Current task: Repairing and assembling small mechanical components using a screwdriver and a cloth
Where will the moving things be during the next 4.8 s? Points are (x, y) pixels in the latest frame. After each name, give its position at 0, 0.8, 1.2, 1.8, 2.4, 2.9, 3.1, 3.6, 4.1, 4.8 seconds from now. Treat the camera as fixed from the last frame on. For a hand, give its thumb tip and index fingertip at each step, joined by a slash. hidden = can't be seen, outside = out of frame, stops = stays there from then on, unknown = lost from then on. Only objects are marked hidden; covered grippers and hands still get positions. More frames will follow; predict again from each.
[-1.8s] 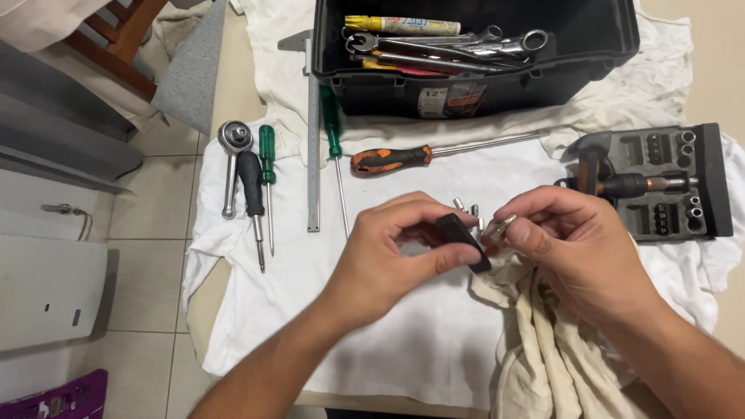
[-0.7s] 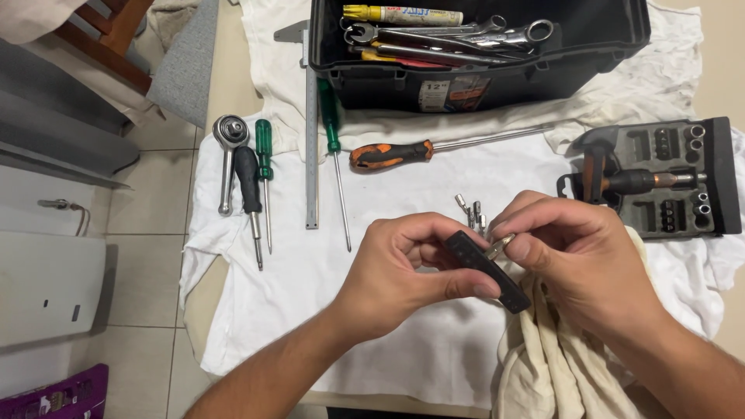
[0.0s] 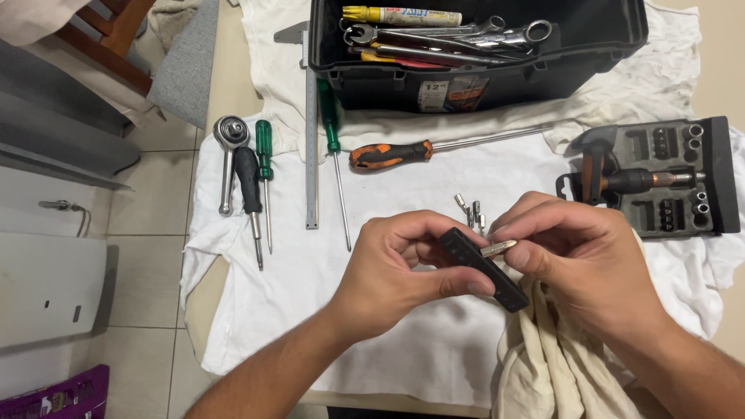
black bit holder strip: (483, 269) (482, 273) (482, 275) (480, 276) (476, 263) (465, 239) (466, 237) (468, 242) (470, 241) (384, 167)
silver Phillips screwdriver bit: (498, 248) (499, 258) (500, 256) (501, 254) (504, 249) (515, 226) (515, 225) (515, 232) (513, 234) (507, 227)
left hand: (487, 289)/(480, 248) (484, 296)/(481, 249) (486, 301)/(482, 241) (481, 301)/(443, 230) (479, 285)/(450, 218) (474, 253)/(469, 227) (473, 254)/(468, 222) (474, 268)/(455, 216) (475, 266)/(465, 205) (396, 189)/(371, 150)
right hand: (507, 253)/(500, 240) (507, 269)/(506, 251) (508, 269)/(504, 247) (507, 263)/(503, 246) (513, 252)/(507, 241) (527, 231)/(526, 221) (529, 227)/(523, 218) (526, 239)/(523, 224) (522, 237)/(517, 223) (521, 229)/(516, 210)

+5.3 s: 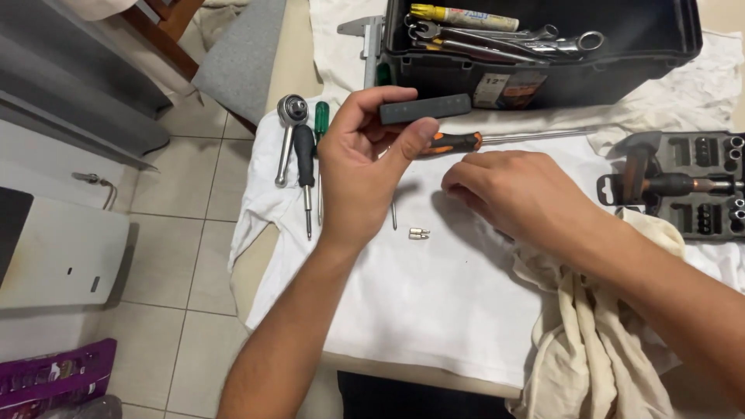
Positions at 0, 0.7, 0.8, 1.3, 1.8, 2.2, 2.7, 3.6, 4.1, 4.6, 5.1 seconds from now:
black bit holder strip: (425, 108) (426, 104) (427, 109) (442, 121) (457, 157) (491, 253) (484, 279) stops
silver Phillips screwdriver bit: (508, 198) (446, 194) stops
silver screwdriver bit: (507, 191) (507, 191) (507, 191) (517, 168) (529, 140) (524, 167) (518, 190) (513, 204) (509, 201) (509, 198) (516, 202)
left hand: (432, 125)/(411, 96) (430, 122)/(411, 93) (432, 123)/(414, 93) (448, 134)/(434, 105) (460, 164)/(459, 145) (491, 255)/(495, 248) (509, 198)/(501, 172) (505, 201)/(518, 185) (501, 197)/(519, 170) (501, 195)/(519, 168) (501, 199)/(532, 177)
right hand: (458, 195)/(456, 191) (512, 182)/(501, 167) (530, 182)/(520, 167) (500, 193)/(504, 185) (533, 148)/(534, 129) (529, 182)/(538, 155) (521, 209)/(529, 178) (522, 228)/(528, 205) (511, 230)/(530, 188) (506, 228)/(531, 184) (509, 215)/(544, 194)

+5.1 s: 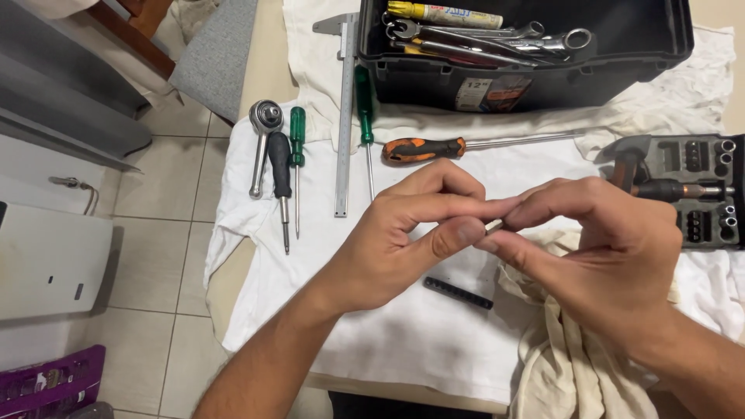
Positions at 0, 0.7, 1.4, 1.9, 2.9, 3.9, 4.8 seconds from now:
silver screwdriver bit: (492, 226) (512, 252) (531, 272) (533, 267) (537, 279) (548, 270) (529, 254)
cream cleaning rag: (576, 335) (576, 335) (592, 324) (565, 314) (562, 310) (562, 308) (587, 290)
left hand: (474, 228)/(508, 200) (505, 272)/(519, 240) (518, 286)/(530, 261) (526, 275)/(536, 258) (533, 291)/(525, 269) (533, 280)/(528, 263) (536, 266)/(524, 253)
right hand: (486, 237)/(523, 215) (515, 268)/(544, 237) (623, 294)/(621, 291) (550, 270)/(563, 251) (560, 290)/(571, 265) (550, 282)/(573, 256) (609, 242)/(626, 218)

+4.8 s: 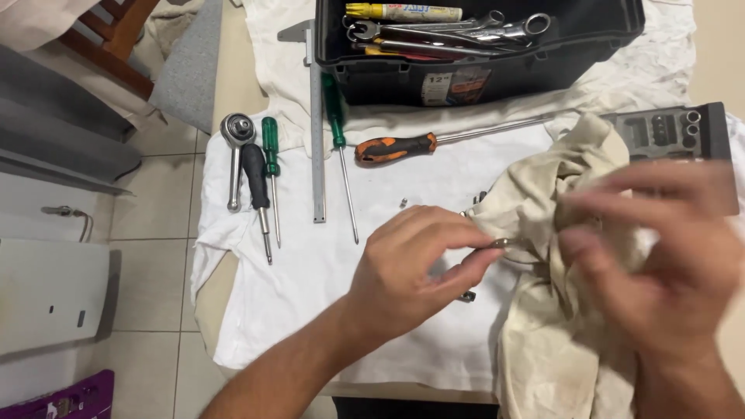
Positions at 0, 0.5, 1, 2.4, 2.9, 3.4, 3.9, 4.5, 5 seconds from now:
black bit holder strip: (464, 296) (464, 296) (451, 287) (470, 219) (476, 246) (480, 249) stops
silver screwdriver bit: (496, 243) (497, 242) (518, 225) (512, 234) (523, 243) (527, 253) (529, 256) (524, 260) (520, 256)
left hand: (504, 254)/(490, 242) (488, 242)/(479, 244) (446, 289)/(441, 280) (481, 238)/(453, 176) (489, 277)/(437, 216) (490, 283)/(440, 218) (484, 275)/(446, 207) (489, 279)/(465, 219) (494, 278)/(470, 222)
right hand: (577, 224)/(591, 199) (503, 248)/(500, 234) (525, 224)/(518, 217) (524, 230)/(515, 225) (535, 234)/(524, 229) (542, 247)/(530, 239) (545, 250)/(534, 244) (547, 252)/(534, 246) (536, 248)/(521, 246)

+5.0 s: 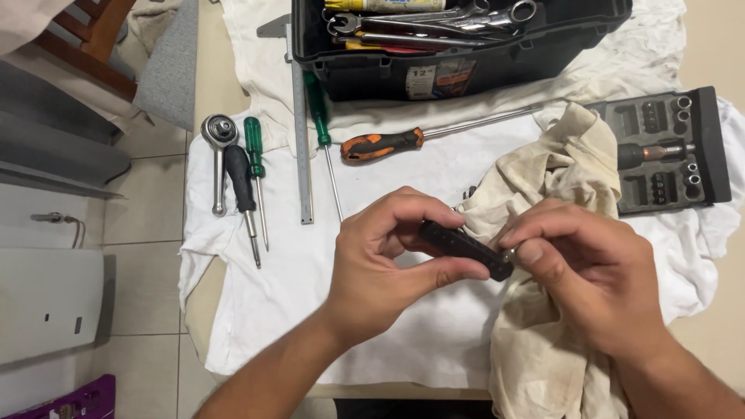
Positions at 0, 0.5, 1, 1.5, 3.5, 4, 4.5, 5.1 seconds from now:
black bit holder strip: (466, 249) (457, 241) (465, 251) (467, 253) (423, 271) stops
cream cleaning rag: (549, 270) (549, 270) (549, 270) (549, 270) (619, 253) hidden hidden (577, 269)
left hand: (481, 278)/(455, 222) (474, 266)/(439, 222) (479, 278)/(445, 235) (480, 282)/(445, 236) (442, 290)/(408, 270) (444, 218)/(457, 214) (437, 210)/(449, 229) (449, 193)/(465, 190)
right hand: (524, 245)/(509, 242) (508, 273)/(513, 220) (498, 266)/(522, 226) (499, 270)/(522, 233) outside unknown

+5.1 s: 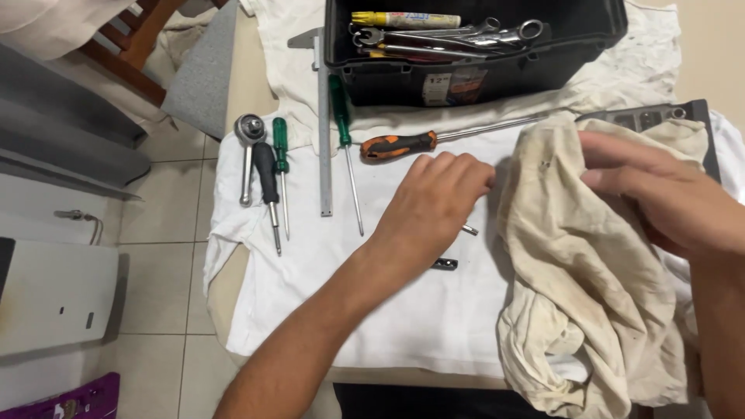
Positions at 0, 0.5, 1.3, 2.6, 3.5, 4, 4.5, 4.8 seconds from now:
small silver screwdriver bit: hidden hidden (498, 204) (515, 212) hidden hidden hidden hidden
cream cleaning rag: (588, 262) (585, 254) (568, 246) (564, 246) (559, 243) (551, 238) (539, 224) (538, 224)
left hand: (469, 187)/(484, 184) (510, 214)/(523, 210) (492, 215)/(486, 197) (514, 225)/(505, 217) (511, 227)/(508, 223) (514, 227)/(509, 216) (495, 221)/(488, 234) (505, 233)/(498, 232)
right hand: (588, 180)/(549, 142) (541, 238)/(501, 201) (543, 229)/(534, 202) (516, 245)/(529, 215) (519, 254)/(539, 225) (515, 244)/(527, 218) (519, 240)/(514, 226) (518, 242)/(515, 219)

